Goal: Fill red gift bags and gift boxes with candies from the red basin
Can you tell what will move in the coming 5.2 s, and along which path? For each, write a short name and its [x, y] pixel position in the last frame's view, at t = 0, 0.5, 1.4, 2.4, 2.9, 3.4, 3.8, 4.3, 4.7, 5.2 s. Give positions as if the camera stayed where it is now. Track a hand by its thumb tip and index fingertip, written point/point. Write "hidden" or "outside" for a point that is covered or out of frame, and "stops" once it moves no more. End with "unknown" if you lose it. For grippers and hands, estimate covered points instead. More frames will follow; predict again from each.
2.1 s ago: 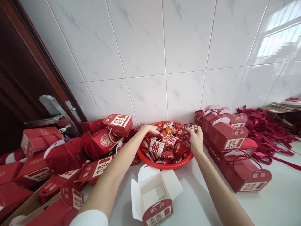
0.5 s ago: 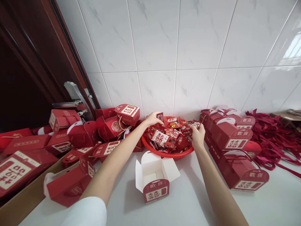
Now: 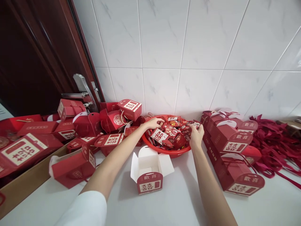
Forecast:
left hand: [160, 127]/[165, 124] [161, 128]/[163, 125] [161, 122]/[163, 120] [150, 129]/[156, 125] [152, 131]/[159, 122] [153, 131]/[160, 118] [154, 128]/[159, 115] [157, 125]/[158, 118] [152, 133]/[155, 129] [154, 131]/[159, 124]

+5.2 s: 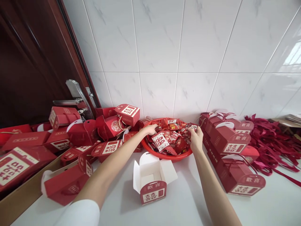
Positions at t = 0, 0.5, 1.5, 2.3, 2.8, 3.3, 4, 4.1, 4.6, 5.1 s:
white snack packet with red characters: [160, 141] [160, 141] hidden [153, 146] stops
left hand: [154, 136]/[158, 127] [160, 127]/[161, 117] unknown

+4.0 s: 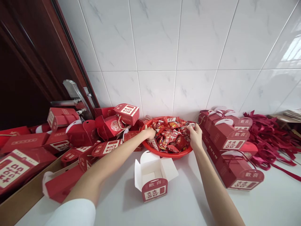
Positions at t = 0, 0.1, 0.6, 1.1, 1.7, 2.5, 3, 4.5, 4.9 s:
handful of red and white wrapped candies: [191, 126] [191, 126] [191, 126] [191, 126] [191, 126] [189, 125] [185, 125] [180, 124] [180, 126]
small red and white wrapped candy: hidden hidden hidden hidden [160, 120] [169, 119] [177, 123] [172, 122] [167, 129]
right hand: [187, 126]/[190, 127] [187, 126]/[190, 127] [187, 126]/[189, 126] [186, 126]/[189, 126] [187, 126]/[189, 126] [186, 126]/[187, 124] [182, 128]/[184, 125] [178, 125]/[182, 125] [179, 126]/[181, 124]

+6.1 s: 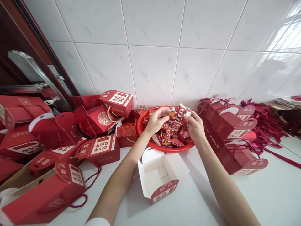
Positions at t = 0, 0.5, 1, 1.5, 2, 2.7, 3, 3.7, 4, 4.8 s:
red gift box with white flaps: [160, 176] [160, 176] [160, 176] [160, 176] [160, 176] [160, 176] [160, 176] [160, 176] [160, 176] [158, 186]
handful of red and white wrapped candies: [184, 114] [196, 116] [196, 117] [193, 117] [192, 117] [193, 117] [192, 118] [193, 122] [168, 166] outside
left hand: [170, 118]/[171, 110] [177, 133]/[178, 121] [165, 127]/[162, 118] [163, 121]/[155, 124] [153, 120]/[157, 123] [162, 114]/[163, 109] [164, 114]/[164, 109] [169, 125]/[169, 118] [149, 162]/[151, 157] [139, 185]/[148, 168]
right hand: [184, 116]/[186, 111] [196, 114]/[198, 115] [195, 114]/[198, 114] [193, 114]/[195, 113] [191, 115]/[193, 113] [191, 115]/[192, 114] [188, 115]/[190, 113] [188, 116]/[185, 113] [170, 158]/[169, 151] [162, 166]/[158, 162]

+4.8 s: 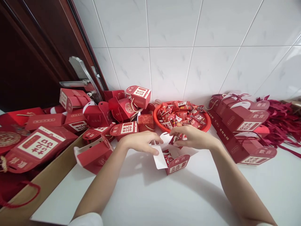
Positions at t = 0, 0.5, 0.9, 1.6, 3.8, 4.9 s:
red gift box with white flaps: [173, 156] [175, 156] [171, 159] [174, 165] [267, 146] [267, 146]
red gift box with dark red cord handles: [94, 155] [94, 155] [94, 155] [94, 155] [99, 157] [180, 158]
left hand: [158, 154]/[163, 145] [160, 170]/[162, 158] [166, 158]/[166, 146] [172, 152]/[172, 152] [97, 147]/[97, 140] [175, 169]/[173, 147]
right hand: [176, 142]/[173, 139] [189, 147]/[192, 143] [184, 162]/[180, 155] [181, 161]/[178, 157] [281, 131]/[300, 120] [200, 166]/[189, 145]

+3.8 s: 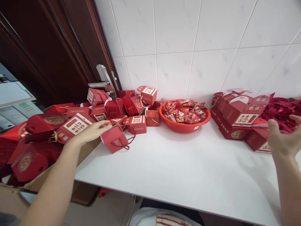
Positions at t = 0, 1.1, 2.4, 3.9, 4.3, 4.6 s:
red gift box with dark red cord handles: [114, 139] [179, 144] [181, 140] stops
left hand: [114, 128]/[113, 125] [173, 147]/[173, 134] [178, 118]/[181, 115] [180, 111]/[182, 107] [177, 103]/[179, 102] [182, 115]/[187, 113]
right hand: [268, 118]/[285, 107] [194, 147]/[187, 133] [187, 108]/[188, 109] [191, 105]/[192, 104] [190, 104]/[194, 106] [194, 102]/[196, 105]

